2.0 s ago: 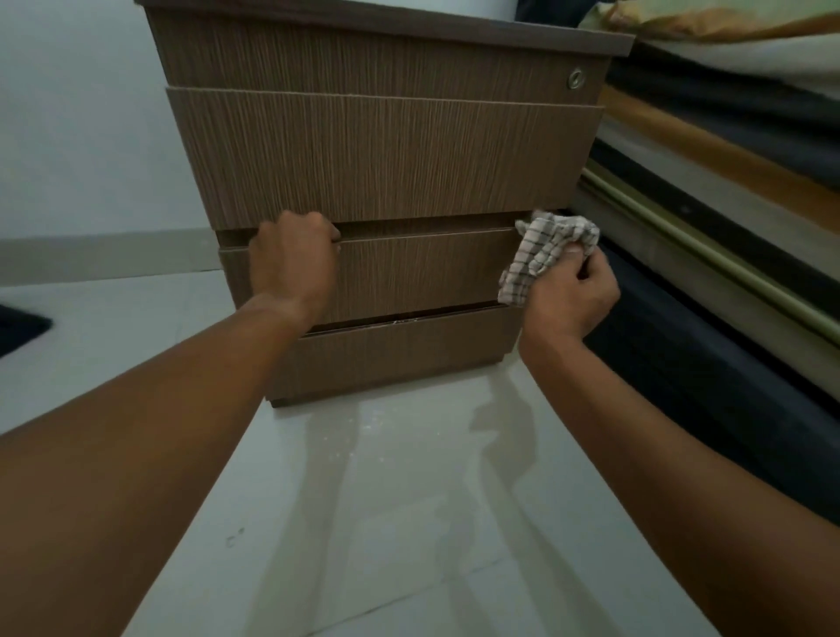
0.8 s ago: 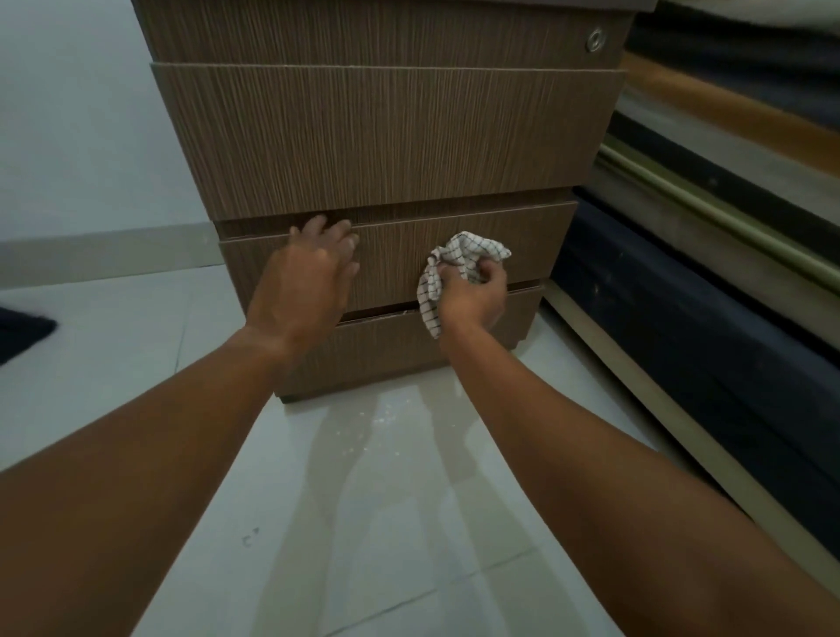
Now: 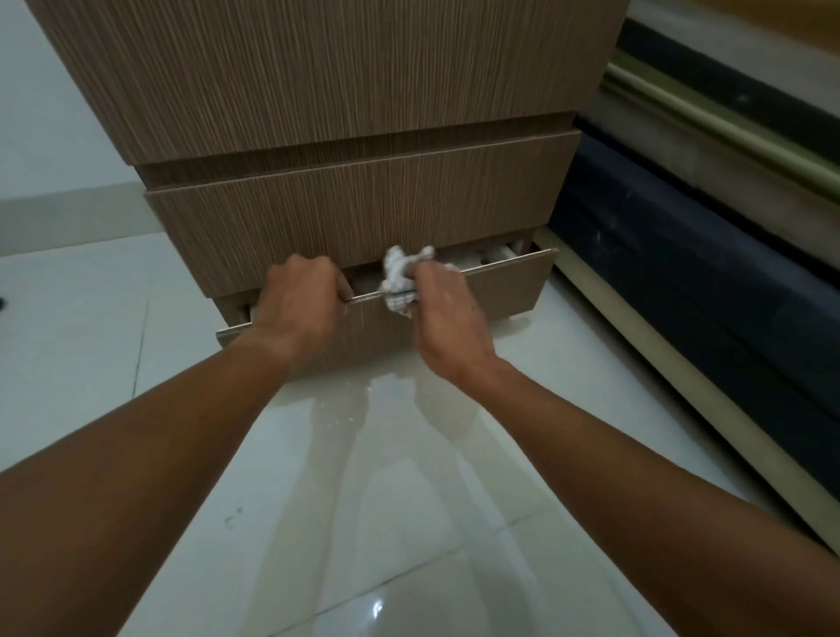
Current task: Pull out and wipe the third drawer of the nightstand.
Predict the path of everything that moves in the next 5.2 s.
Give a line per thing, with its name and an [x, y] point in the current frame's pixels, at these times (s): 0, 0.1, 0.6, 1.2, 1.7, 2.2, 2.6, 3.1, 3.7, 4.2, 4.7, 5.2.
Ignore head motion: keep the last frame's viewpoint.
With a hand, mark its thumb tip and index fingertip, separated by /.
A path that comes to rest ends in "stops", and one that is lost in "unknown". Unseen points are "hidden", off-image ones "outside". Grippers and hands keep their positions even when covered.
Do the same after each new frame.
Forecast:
checkered cloth: [403, 276] [371, 305] [518, 276] [484, 284] [516, 263] [450, 282] [517, 281] [353, 346] [356, 289] [318, 336] [272, 372] [448, 324]
wood-grain drawer: [394, 319] [398, 320] [393, 328] [393, 328] [393, 325] [407, 309] [408, 307] [398, 315] [370, 320] [355, 315] [366, 323] [393, 307]
left hand: [342, 299]/[351, 291] [343, 300]/[352, 295] [341, 297]/[343, 299] [345, 294]/[340, 294] [373, 304]/[347, 291] [404, 275]/[397, 282] [405, 282]/[398, 282] [326, 293]/[329, 295] [240, 315]/[255, 316] [218, 307]/[238, 320] [249, 312]/[241, 319] [366, 279]/[364, 280]
right hand: [416, 303]/[404, 279] [391, 328]/[372, 288] [529, 271]/[524, 261] [467, 281]/[462, 263] [522, 249]/[542, 231] [437, 276]/[480, 278] [529, 273]/[545, 286] [325, 337]/[355, 348] [328, 293]/[363, 273] [294, 333]/[338, 339] [311, 359]/[283, 343] [482, 304]/[449, 304]

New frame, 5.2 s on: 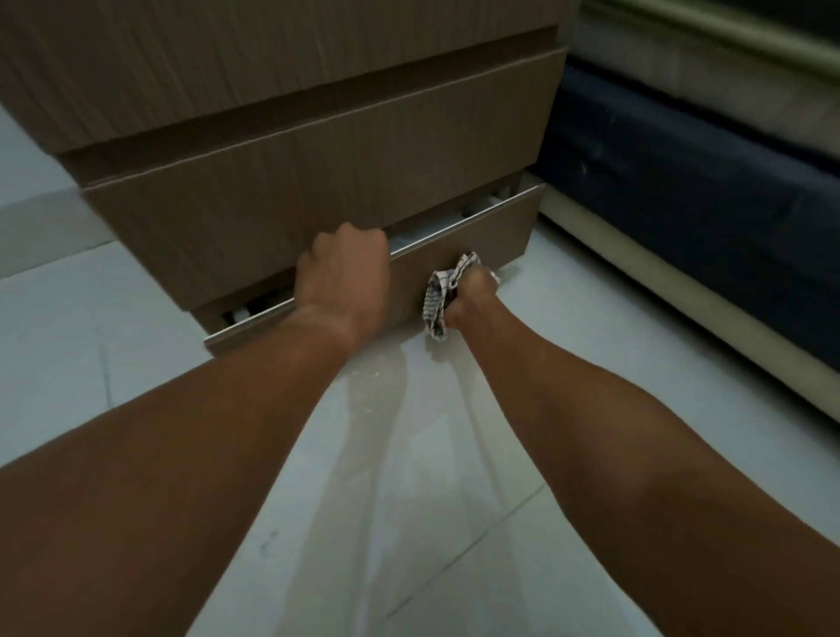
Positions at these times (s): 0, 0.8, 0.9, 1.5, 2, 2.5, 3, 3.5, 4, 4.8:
checkered cloth: [448, 292] [504, 198] [476, 214] [444, 248] [471, 249] [478, 141] [559, 111] [513, 77] [557, 59] [531, 68]
wood-grain drawer: [398, 282] [395, 283] [391, 280] [373, 289] [376, 288] [384, 285] stops
left hand: [363, 257]/[359, 259] [379, 273]/[396, 244] [369, 281]/[384, 237] [315, 322]/[330, 257] [311, 312]/[326, 252] [337, 219]/[375, 139] [351, 179]/[379, 97] [326, 161]/[370, 83] [336, 158]/[373, 83] [347, 142]/[374, 76]
right hand: [478, 264]/[445, 270] [481, 211]/[499, 185] [454, 217]/[472, 189] [394, 241]/[406, 231] [501, 235]/[473, 234] [435, 159]/[469, 132] [538, 106]/[566, 94] [484, 75]/[482, 54] [555, 51]/[564, 56] [539, 68]/[550, 49]

